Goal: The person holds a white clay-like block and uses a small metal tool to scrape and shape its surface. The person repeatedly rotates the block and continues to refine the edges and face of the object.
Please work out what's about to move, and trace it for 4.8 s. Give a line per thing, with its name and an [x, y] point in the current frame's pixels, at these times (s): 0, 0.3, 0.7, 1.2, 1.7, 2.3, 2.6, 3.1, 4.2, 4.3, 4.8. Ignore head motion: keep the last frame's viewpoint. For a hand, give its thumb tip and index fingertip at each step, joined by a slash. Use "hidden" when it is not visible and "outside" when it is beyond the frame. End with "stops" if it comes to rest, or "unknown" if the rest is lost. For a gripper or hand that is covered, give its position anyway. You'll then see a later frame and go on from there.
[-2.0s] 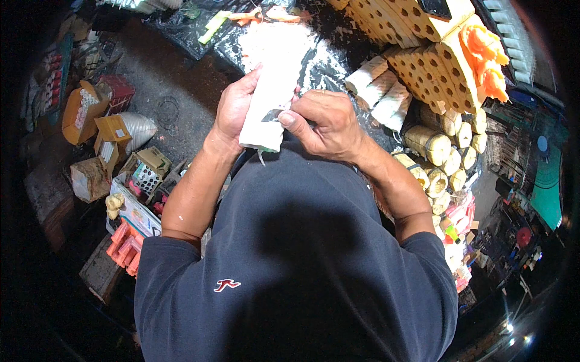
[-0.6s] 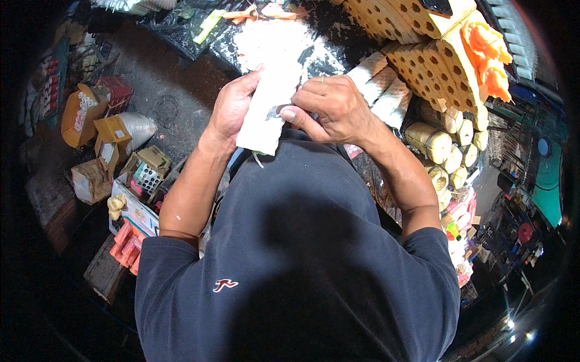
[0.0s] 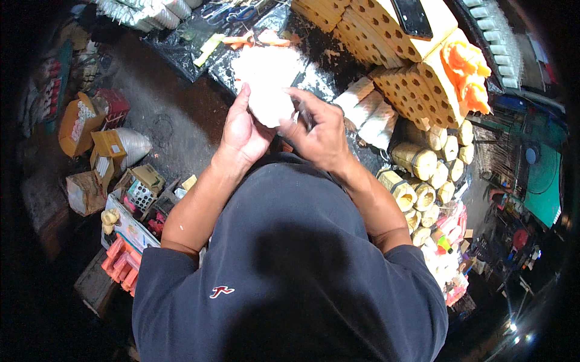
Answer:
white spiral-ribbed candle: [270, 101] [285, 104] [282, 111] [277, 120] [278, 112] [279, 130] [274, 134] [273, 137] [276, 130] [274, 126] [275, 142]
flat metal knife: [304, 113] [310, 109] [325, 138] [335, 142] [300, 123] [299, 140] [301, 145] [301, 149] [306, 142] [295, 143] [299, 147]
left hand: [244, 83]/[269, 79] [259, 105]/[281, 121] [291, 134]/[284, 96] [285, 119]/[281, 96] [294, 126]/[277, 97] [291, 142]/[281, 113] [288, 146]/[277, 117] [288, 148]/[276, 119] [291, 149]/[282, 113] [292, 148]/[281, 111] [289, 156]/[288, 127]
right hand: [273, 119]/[283, 91] [277, 126]/[296, 84] [307, 117]/[307, 101] [330, 136]/[327, 127] [318, 148]/[309, 123] [306, 149]/[311, 130] [307, 153]/[315, 137] [307, 156]/[318, 148] [308, 153]/[320, 145] [302, 157]/[314, 145] [306, 157]/[314, 140]

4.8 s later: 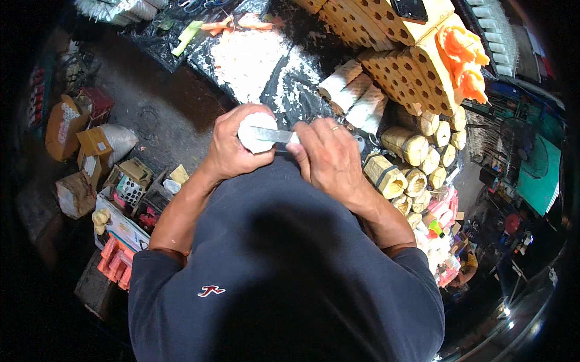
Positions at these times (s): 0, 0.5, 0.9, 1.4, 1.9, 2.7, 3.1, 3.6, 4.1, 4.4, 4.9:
white spiral-ribbed candle: [257, 132] [257, 139] [262, 145] [259, 127] [255, 140] [263, 152] [270, 146] [271, 120] [269, 117] [251, 113] [262, 124]
flat metal knife: [282, 137] [282, 139] [285, 147] [279, 134] [275, 151] [279, 151] [283, 125] [278, 129] [281, 120] [308, 112] [265, 117]
left hand: [272, 145]/[270, 115] [270, 152]/[270, 124] [267, 163]/[276, 138] [276, 151]/[266, 107] [266, 160]/[270, 132] [266, 171]/[279, 144] [269, 164]/[284, 135] [279, 132]/[269, 97] [272, 124]/[260, 96] [269, 125]/[252, 93] [275, 131]/[264, 103]
right hand: [290, 147]/[298, 129] [287, 149]/[297, 133] [291, 154]/[299, 135] [284, 146]/[295, 130] [283, 158]/[291, 139] [292, 153]/[294, 133] [293, 130]/[298, 112] [286, 138]/[293, 120] [293, 123]/[301, 117] [312, 114]/[304, 129] [271, 119]/[286, 135]

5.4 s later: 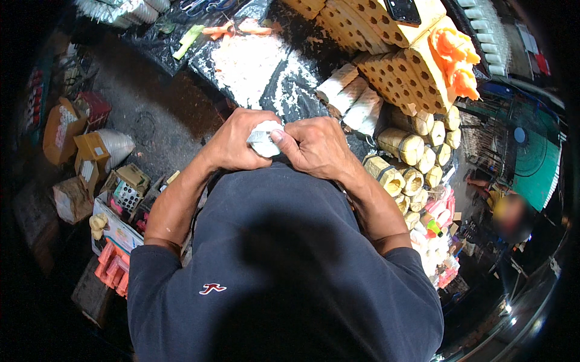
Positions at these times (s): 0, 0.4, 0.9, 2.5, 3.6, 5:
white spiral-ribbed candle: [266, 138] [269, 138] [238, 98] [141, 47] [131, 25] [131, 25]
flat metal knife: [266, 137] [278, 137] [290, 111] outside [226, 46] hidden
white spiral-ribbed candle with purple spot: [336, 82] [336, 82] [336, 82] hidden hidden [318, 84]
left hand: [269, 155]/[276, 132] [265, 157]/[275, 138] [238, 99]/[253, 86] [149, 56]/[136, 43] [152, 40]/[136, 36] [300, 81]/[299, 84]
right hand: [272, 137]/[286, 142] [277, 139]/[286, 140] [281, 120]/[294, 123] outside [214, 61]/[215, 59] [300, 99]/[315, 94]

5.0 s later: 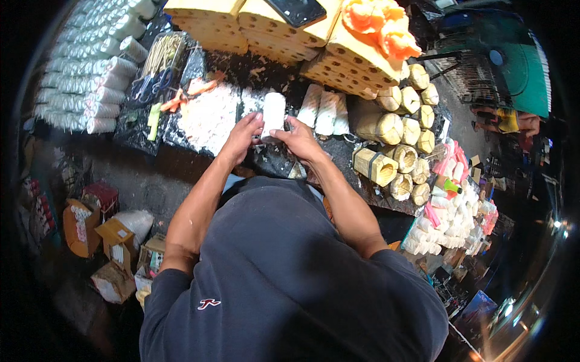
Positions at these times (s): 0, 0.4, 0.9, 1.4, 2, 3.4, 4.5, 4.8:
flat metal knife: hidden [256, 148] [250, 115] [255, 115] [274, 119] [274, 122] [253, 175] [253, 176]
white spiral-ribbed candle with purple spot: [274, 116] [241, 136] [242, 158] [238, 155] [242, 160] [230, 161] [237, 165] [236, 162]
left hand: [262, 116]/[264, 117] [221, 121]/[251, 121] [223, 140]/[256, 143] [219, 135]/[254, 136] [248, 177]/[248, 130] [242, 169]/[236, 141] [250, 186]/[248, 162] [249, 184]/[246, 160]
right hand: [268, 132]/[282, 119] [266, 144]/[274, 146] [264, 112]/[273, 115] [264, 122]/[269, 123] [278, 128]/[279, 124] [277, 136]/[271, 134] [264, 177]/[261, 165] [263, 178]/[259, 165]

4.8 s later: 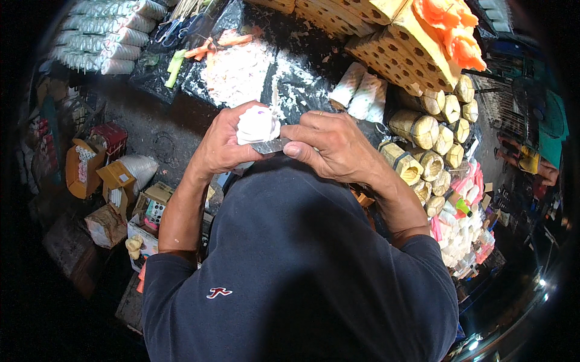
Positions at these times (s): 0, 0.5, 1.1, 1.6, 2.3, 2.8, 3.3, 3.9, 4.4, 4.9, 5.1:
flat metal knife: [274, 146] [268, 144] [267, 139] [270, 125] [273, 128] [275, 123] [279, 130] [271, 129] [278, 118] [265, 129] [265, 133]
white spiral-ribbed candle with purple spot: [257, 126] [254, 129] [258, 128] [260, 119] [264, 111] [267, 115] [270, 122] [266, 119] [249, 118] [254, 121] [256, 123]
left hand: [267, 153]/[269, 125] [266, 154]/[266, 121] [268, 147]/[265, 116] [271, 137]/[265, 100] [269, 118]/[258, 86] [277, 125]/[259, 91] [279, 139]/[274, 104] [284, 132]/[270, 100] [269, 132]/[262, 91] [268, 141]/[268, 116] [268, 142]/[268, 119]
right hand: [286, 151]/[283, 134] [277, 152]/[281, 137] [278, 147]/[283, 133] [281, 131]/[279, 124] [283, 137]/[286, 124] [283, 130]/[292, 123] [291, 133]/[291, 122] [282, 135]/[280, 104] [292, 127]/[286, 103] [277, 141]/[276, 107] [279, 142]/[277, 111]

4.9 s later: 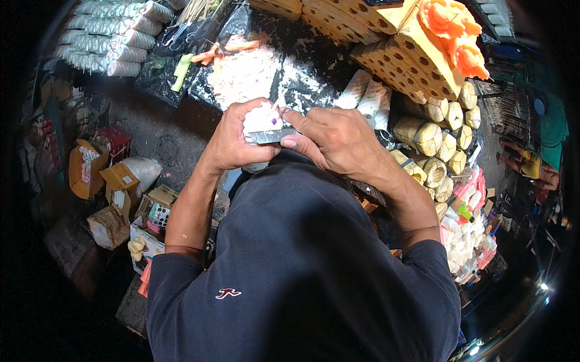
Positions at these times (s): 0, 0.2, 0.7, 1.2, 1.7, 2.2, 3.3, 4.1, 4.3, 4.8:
flat metal knife: [273, 136] [273, 140] [269, 138] [281, 120] [295, 100] [303, 91] [307, 108] [311, 112] [328, 91] [303, 116]
white spiral-ribbed candle with purple spot: [262, 128] [264, 129] [264, 127] [266, 131] [273, 117] [278, 124] [282, 116] [288, 128] [273, 122] [270, 129]
left hand: [275, 148]/[276, 123] [275, 148]/[275, 126] [273, 144]/[274, 119] [281, 143]/[278, 120] [276, 129]/[268, 106] [280, 137]/[275, 117] [283, 131]/[277, 113] [285, 143]/[285, 118] [276, 137]/[272, 105] [282, 146]/[279, 114]
right hand: [285, 148]/[285, 114] [287, 149]/[285, 118] [282, 140]/[283, 116] [291, 119]/[288, 130] [277, 114]/[282, 107] [285, 115]/[283, 116] [292, 117]/[289, 103] [291, 128]/[296, 123] [300, 113]/[299, 112] [285, 124]/[280, 111]

